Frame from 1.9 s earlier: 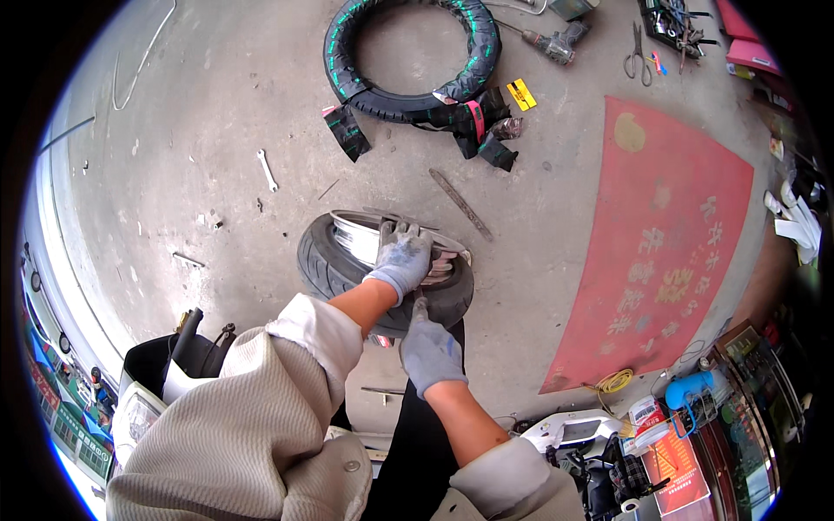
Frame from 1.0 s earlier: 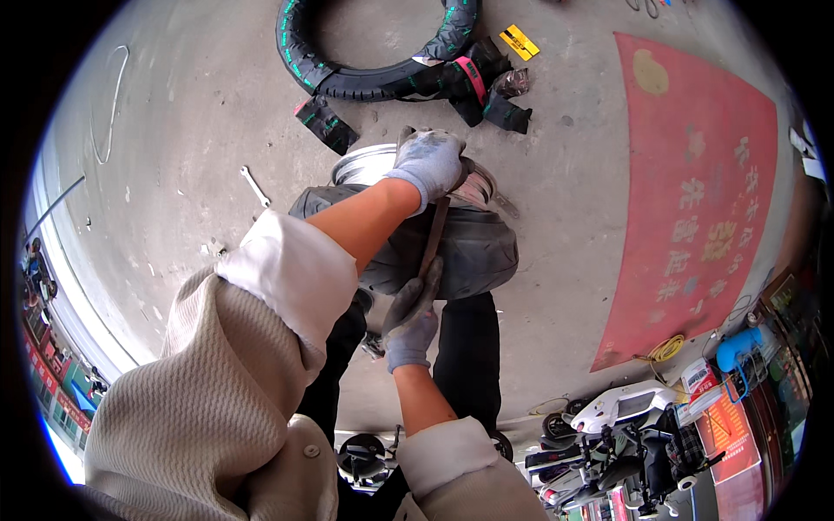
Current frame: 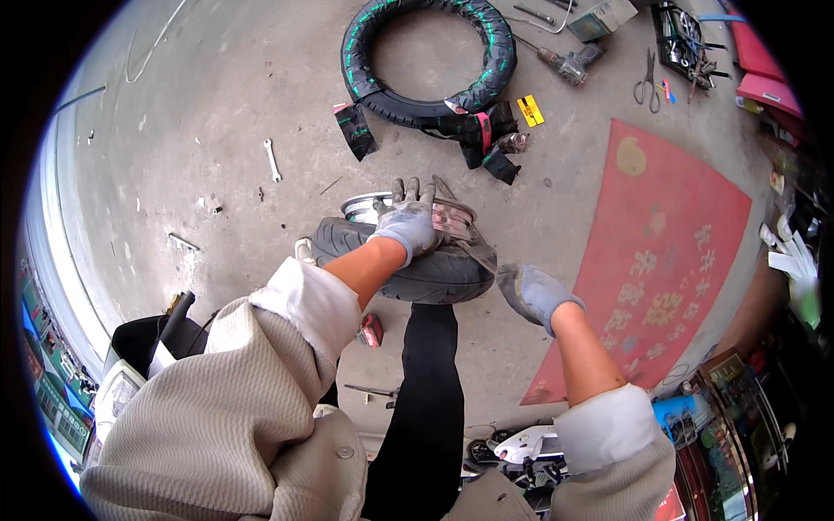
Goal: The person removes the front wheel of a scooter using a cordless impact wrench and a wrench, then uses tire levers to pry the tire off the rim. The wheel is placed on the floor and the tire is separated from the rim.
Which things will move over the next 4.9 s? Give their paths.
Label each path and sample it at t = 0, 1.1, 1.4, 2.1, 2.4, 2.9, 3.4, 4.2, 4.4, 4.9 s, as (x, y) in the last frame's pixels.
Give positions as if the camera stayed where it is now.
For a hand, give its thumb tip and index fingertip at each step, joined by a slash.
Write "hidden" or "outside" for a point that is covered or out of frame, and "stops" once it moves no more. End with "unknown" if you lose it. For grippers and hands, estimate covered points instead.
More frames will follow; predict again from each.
silver wheel rim with brake disc: (408, 216) (396, 220) (399, 215) (409, 236) (397, 187) (395, 242) (398, 248) (390, 226) (385, 231) (384, 214)
worn black tire: (404, 264) (401, 275) (408, 272) (403, 297) (382, 249) (398, 290) (415, 298) (399, 286) (399, 280) (382, 297)
flat steel tire lever: (477, 258) (447, 275) (460, 261) (460, 276) (399, 228) (470, 271) (469, 294) (440, 276) (455, 269) (443, 294)
left hand: (440, 233)/(426, 182) (432, 225)/(443, 189) (432, 226)/(444, 188) (443, 241)/(453, 204) (404, 194)/(413, 159) (426, 250)/(434, 216) (447, 261)/(453, 233) (419, 233)/(434, 199) (409, 238)/(421, 203) (385, 215)/(392, 170)
right hand: (494, 275)/(496, 280) (447, 308)/(457, 286) (482, 296)/(479, 279) (454, 304)/(466, 291) (382, 269)/(406, 252) (480, 288)/(485, 289) (459, 304)/(492, 312) (420, 309)/(460, 310) (443, 275)/(460, 285) (415, 320)/(452, 313)

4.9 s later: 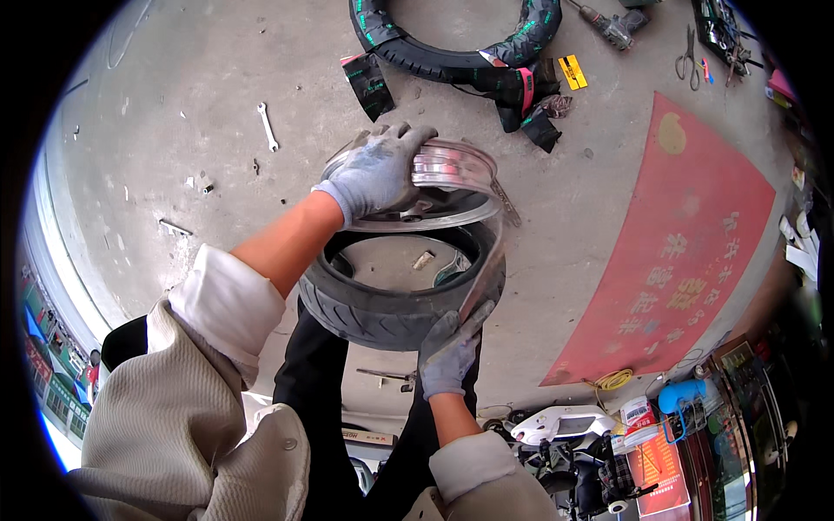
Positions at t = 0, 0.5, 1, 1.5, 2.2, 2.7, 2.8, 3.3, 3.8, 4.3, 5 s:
silver wheel rim with brake disc: (417, 185) (310, 148) (262, 266) (256, 305) (262, 260) (251, 221) (302, 217) (573, 367) (514, 408) (499, 401) (501, 397)
worn black tire: (401, 276) (416, 270) (420, 272) (449, 256) (562, 393) (426, 390) (418, 398) (436, 376) stops
flat steel tire lever: (481, 280) (521, 266) (524, 214) stops
left hand: (419, 187)/(427, 131) (274, 201)/(231, 155) (250, 312)/(213, 283) (269, 346)/(236, 320) (244, 282)/(205, 247) (220, 216)/(190, 148) (277, 212)/(258, 133) (595, 358)/(635, 351) (518, 411)/(551, 405) (508, 398)/(507, 400) (510, 399)/(502, 405)
right hand: (451, 313)/(493, 304) (511, 303)/(523, 289) (387, 361)/(413, 292) (391, 345)/(423, 286) (525, 482)/(548, 449) (445, 435)/(443, 424) (437, 437)/(435, 428) (399, 434)/(387, 426) (347, 404)/(336, 397) (403, 409)/(402, 406) (478, 391)/(477, 394)

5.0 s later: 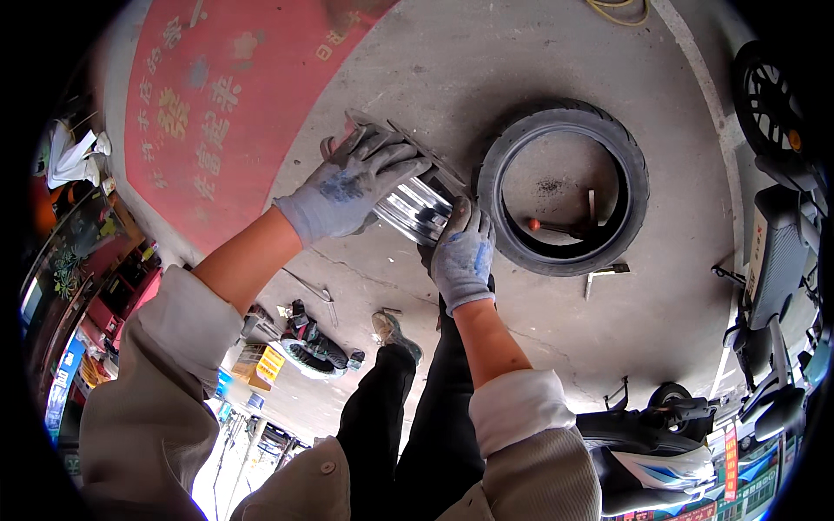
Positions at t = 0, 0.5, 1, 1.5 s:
silver wheel rim with brake disc: (404, 193) (392, 204) (394, 194) (424, 173)
left hand: (378, 199)/(422, 159) (347, 238)/(352, 199) (363, 246)/(346, 193) (458, 216)/(437, 218)
right hand: (432, 236)/(463, 199) (425, 243)/(428, 213) (409, 244)/(414, 234) (479, 198)/(474, 172)

